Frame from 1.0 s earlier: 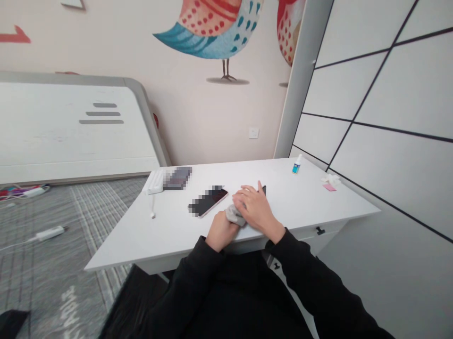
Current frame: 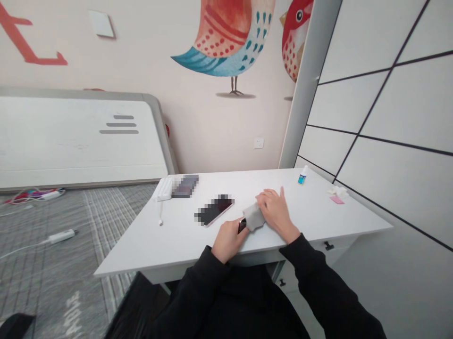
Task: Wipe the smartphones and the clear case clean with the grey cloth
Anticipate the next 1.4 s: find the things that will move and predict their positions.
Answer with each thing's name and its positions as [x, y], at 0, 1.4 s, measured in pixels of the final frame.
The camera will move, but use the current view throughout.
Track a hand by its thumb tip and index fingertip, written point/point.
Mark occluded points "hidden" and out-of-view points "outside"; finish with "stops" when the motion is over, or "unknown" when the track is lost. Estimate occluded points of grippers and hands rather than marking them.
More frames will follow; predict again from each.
grey cloth: [254, 217] [235, 231]
white smartphone with square corners: [243, 224] [266, 208]
left hand: [247, 227]/[248, 232] [252, 224]/[248, 217]
right hand: [257, 198]/[252, 202] [239, 212]/[235, 213]

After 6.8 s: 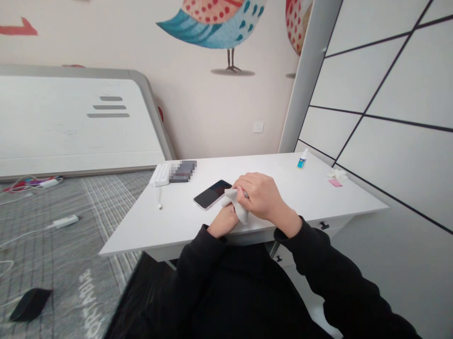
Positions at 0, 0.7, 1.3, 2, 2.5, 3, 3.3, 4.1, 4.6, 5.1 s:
grey cloth: [237, 203] [260, 214] [263, 204] [240, 212] [239, 210] [240, 210] [246, 210] [264, 190] [250, 188] [258, 195]
white smartphone with square corners: hidden [248, 211] [236, 214] [249, 212] [253, 212] [257, 210] [234, 224] [255, 188] [244, 199] [227, 208]
lilac smartphone: [213, 194] [213, 194] [213, 194] [213, 194] [213, 194] [213, 194] [213, 194] [216, 191] [209, 195] [193, 193]
clear phone case: [214, 197] [214, 197] [214, 197] [214, 197] [214, 197] [214, 197] [214, 197] [217, 193] [209, 197] [193, 194]
right hand: [236, 189]/[233, 193] [264, 204]/[257, 200] [236, 217]/[241, 200] [234, 223]/[226, 218] [230, 245]/[234, 212] [228, 246]/[234, 209] [247, 233]/[244, 209] [258, 190]/[259, 195] [246, 190]/[244, 189] [264, 183]/[264, 179]

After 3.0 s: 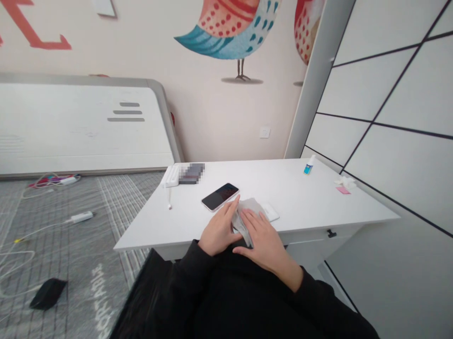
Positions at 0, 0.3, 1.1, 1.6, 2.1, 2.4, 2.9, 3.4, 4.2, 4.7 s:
grey cloth: [248, 214] [253, 214] [272, 195] [257, 192] [265, 200] [263, 184] [259, 181] stops
white smartphone with square corners: [266, 214] [243, 226] [264, 192] [253, 203] [231, 206] stops
lilac smartphone: [220, 197] [220, 197] [225, 194] [217, 198] [202, 194] [221, 197] [240, 210] [237, 223] [236, 243] [230, 222]
clear phone case: [221, 199] [221, 199] [226, 196] [218, 200] [203, 196] [222, 199] [241, 212] [238, 224] [237, 244] [231, 224]
left hand: [240, 231]/[242, 196] [245, 232]/[242, 197] [232, 197]/[227, 187] [221, 206]/[208, 187] [208, 205]/[194, 187] [223, 207]/[212, 186] [235, 222]/[234, 191] [234, 235]/[237, 203] [232, 259]/[239, 215] [229, 237]/[229, 204]
right hand: [235, 249]/[242, 212] [254, 237]/[252, 213] [266, 195]/[267, 200] [254, 194]/[252, 193] [272, 188]/[272, 184] [259, 184]/[263, 174] [258, 197]/[252, 199] [261, 210]/[252, 210] [262, 231]/[249, 228] [253, 233]/[240, 216]

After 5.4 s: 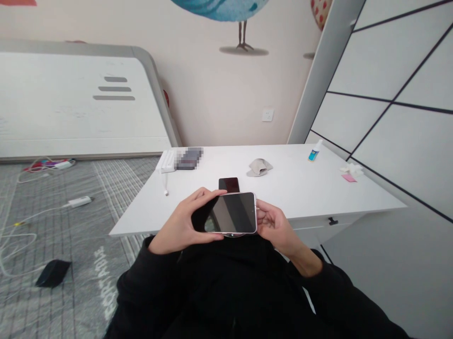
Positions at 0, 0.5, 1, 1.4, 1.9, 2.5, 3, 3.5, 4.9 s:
grey cloth: [260, 168] [260, 168] [260, 168] [260, 168] [258, 166] [280, 168] [307, 176] [276, 194] [278, 199]
lilac smartphone: [226, 214] [233, 217] [217, 209] [165, 194] [239, 207] [272, 202] [279, 194] [262, 202] [287, 190]
clear phone case: [229, 217] [239, 223] [242, 213] [228, 191] [219, 185] stops
left hand: [227, 237]/[228, 194] [238, 242]/[234, 198] [219, 234]/[219, 188] [153, 204]/[184, 176] [245, 222]/[241, 192] [278, 215]/[271, 196] [285, 205]/[272, 181] [275, 212]/[260, 185] [270, 212]/[261, 187]
right hand: [246, 230]/[240, 213] [249, 220]/[243, 211] [257, 213]/[243, 210] [250, 183]/[244, 184] [255, 174]/[255, 171] [288, 153]/[286, 153] [310, 137]/[308, 144] [277, 183]/[276, 175] [269, 226]/[263, 198]

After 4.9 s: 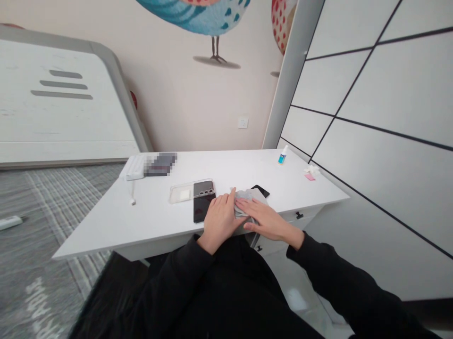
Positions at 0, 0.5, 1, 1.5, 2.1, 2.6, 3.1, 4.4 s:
lilac smartphone: [258, 192] [239, 209] [238, 210] [267, 200] [266, 198] [265, 198] hidden [241, 209]
left hand: [244, 214]/[235, 190] [241, 219]/[234, 191] [243, 220]/[235, 192] [232, 216]/[233, 193] [237, 218]/[232, 193] [232, 220]/[231, 192] [234, 218]/[231, 191] [242, 218]/[233, 191]
right hand: [242, 227]/[237, 201] [243, 224]/[242, 197] [239, 223]/[244, 195] [229, 233]/[235, 200] [231, 221]/[236, 198] [226, 225]/[233, 199] [232, 224]/[237, 201] [240, 217]/[247, 195]

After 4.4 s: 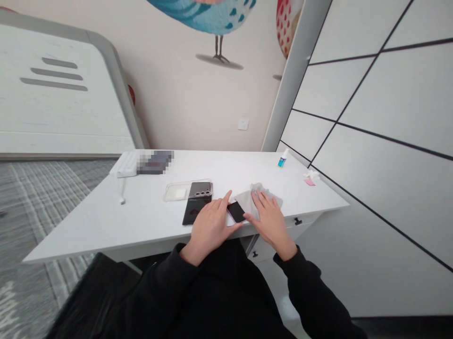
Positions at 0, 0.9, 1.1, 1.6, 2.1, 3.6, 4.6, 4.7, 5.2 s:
grey cloth: [256, 201] [252, 203] [244, 211] [246, 210] [252, 203] [244, 213] [256, 199] [248, 207] [245, 212]
lilac smartphone: [239, 211] [236, 213] [257, 203] [260, 199] [238, 215] [257, 201] [241, 212] [263, 200] [257, 201]
right hand: [238, 220]/[245, 196] [241, 223]/[248, 196] [230, 245]/[233, 209] [237, 234]/[239, 205] [243, 225]/[245, 200] [233, 242]/[232, 209] [241, 217]/[247, 194] [231, 234]/[238, 201] [233, 245]/[236, 207]

